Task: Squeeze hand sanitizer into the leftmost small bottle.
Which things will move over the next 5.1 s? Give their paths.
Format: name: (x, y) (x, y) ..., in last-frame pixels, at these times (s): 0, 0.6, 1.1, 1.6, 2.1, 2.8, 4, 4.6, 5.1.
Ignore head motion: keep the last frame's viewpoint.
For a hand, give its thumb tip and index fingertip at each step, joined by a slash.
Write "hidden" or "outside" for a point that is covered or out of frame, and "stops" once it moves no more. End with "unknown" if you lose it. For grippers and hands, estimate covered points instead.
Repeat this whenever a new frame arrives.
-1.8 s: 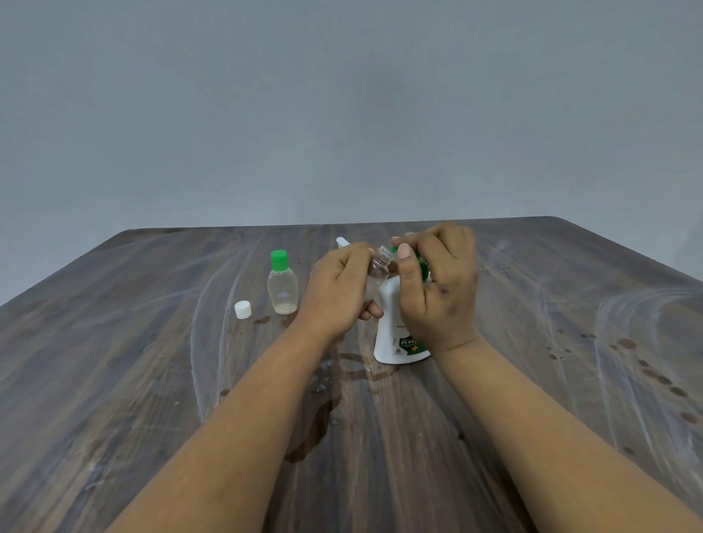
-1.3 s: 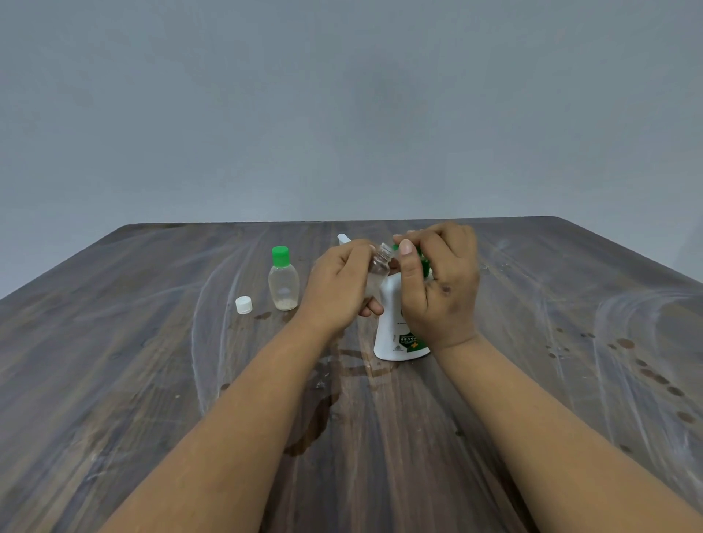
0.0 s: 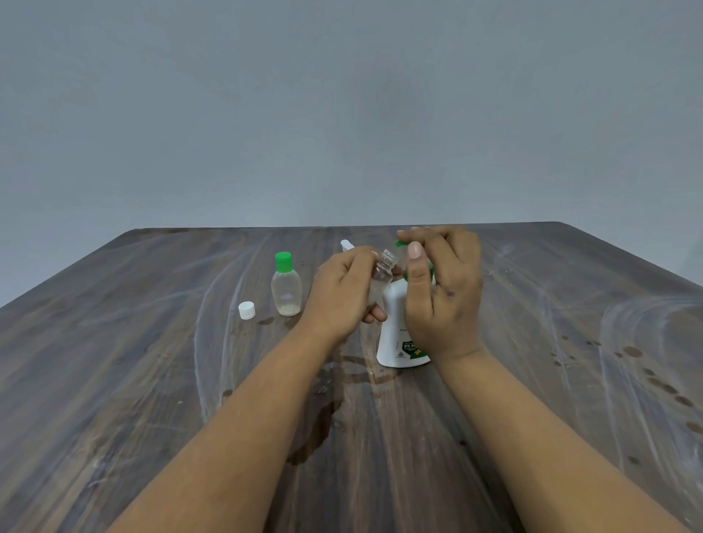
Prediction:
right hand: (419, 242)/(402, 240) (410, 256)/(403, 243) (411, 258)/(402, 243) (405, 258)/(401, 244) (396, 263)/(402, 242) (411, 267)/(399, 244) (403, 271)/(404, 238) stops

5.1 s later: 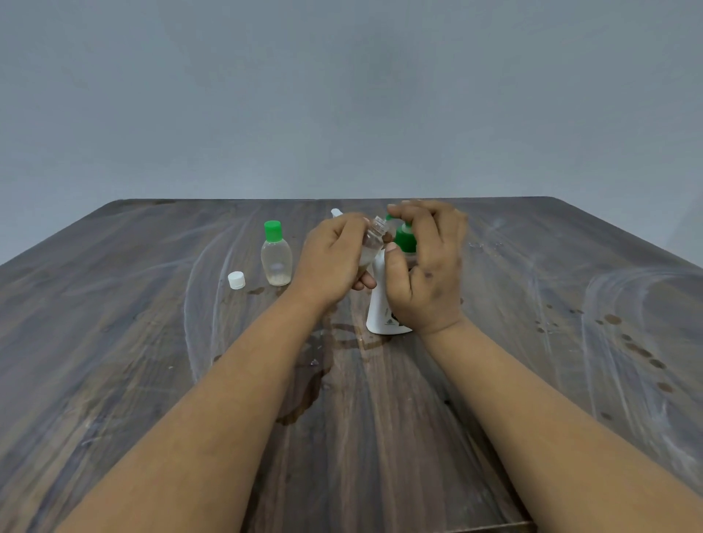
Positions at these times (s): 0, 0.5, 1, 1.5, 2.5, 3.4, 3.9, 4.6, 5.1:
right hand: (393, 238)/(392, 213) (391, 238)/(392, 212) (392, 238)/(391, 213) (388, 242)/(391, 216) (396, 220)/(393, 213) (394, 229)/(393, 208) (409, 244)/(393, 207) stops

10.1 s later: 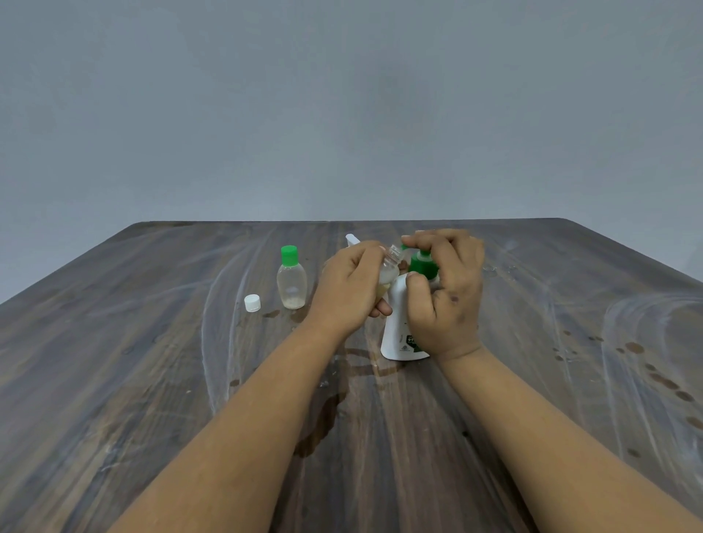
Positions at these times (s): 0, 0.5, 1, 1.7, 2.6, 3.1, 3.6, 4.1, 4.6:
right hand: (419, 269)/(405, 239) (407, 272)/(404, 242) (406, 275)/(405, 239) stops

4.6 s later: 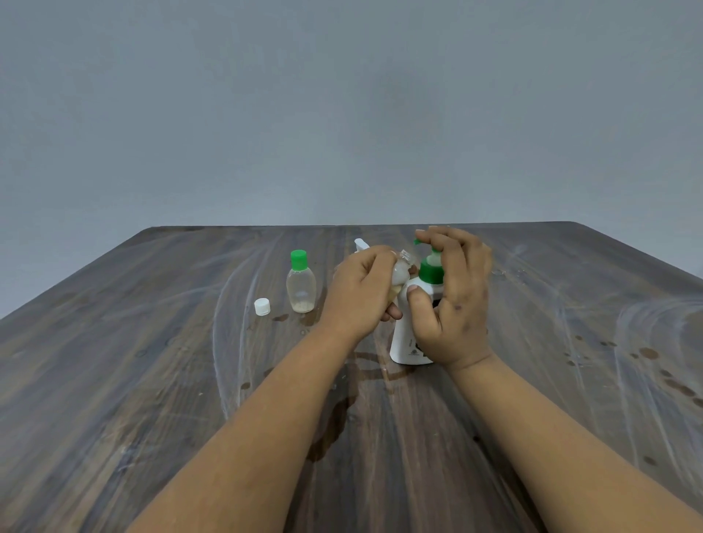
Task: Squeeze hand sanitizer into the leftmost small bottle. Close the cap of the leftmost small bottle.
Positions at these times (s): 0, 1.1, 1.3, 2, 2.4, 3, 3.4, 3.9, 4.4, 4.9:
small clear cylindrical bottle: (395, 278) (396, 279) (397, 280) (380, 283) (372, 275) (226, 283) (220, 290) stops
small white cap: (263, 307) (263, 307) (263, 307) (263, 307) (263, 307) (263, 307) (248, 281) (227, 246) stops
left hand: (384, 254)/(402, 276) (384, 254)/(400, 275) (387, 253)/(400, 278) (369, 256)/(402, 274) (381, 265)/(382, 274) (235, 284)/(227, 268) (239, 292)/(227, 282) (239, 290)/(227, 266) stops
right hand: (418, 282)/(417, 239) (419, 277)/(415, 249) (416, 284)/(417, 242) (400, 288)/(427, 226) (388, 288)/(420, 224) (284, 312)/(276, 308) (247, 293)/(248, 296) (226, 250)/(212, 242) (226, 260)/(211, 248) (219, 256)/(217, 247)

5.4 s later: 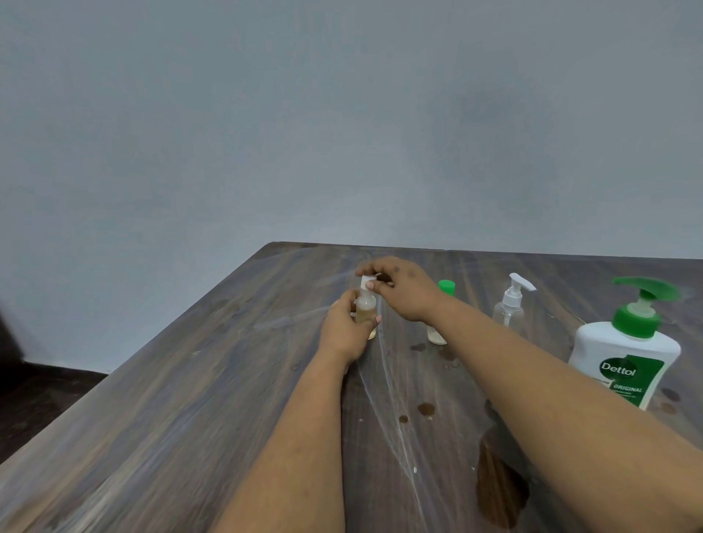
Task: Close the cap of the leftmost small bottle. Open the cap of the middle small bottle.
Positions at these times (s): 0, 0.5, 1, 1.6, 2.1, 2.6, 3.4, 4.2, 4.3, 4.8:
left hand: (381, 314)/(372, 296) (379, 313)/(369, 291) (379, 315)/(372, 298) (379, 315)/(369, 294) (379, 316)/(371, 297) (375, 317)/(371, 302) (394, 303)/(344, 262) (434, 327)/(425, 313) (434, 326)/(426, 313) (432, 329)/(426, 325)
right hand: (370, 283)/(358, 274) (354, 289)/(379, 287) (357, 279)/(368, 285) (359, 286)/(366, 288) (364, 284)/(357, 283) (361, 292)/(375, 291) (432, 259)/(440, 252) (414, 296)/(446, 297) (416, 297)/(442, 298) (432, 311)/(412, 283)

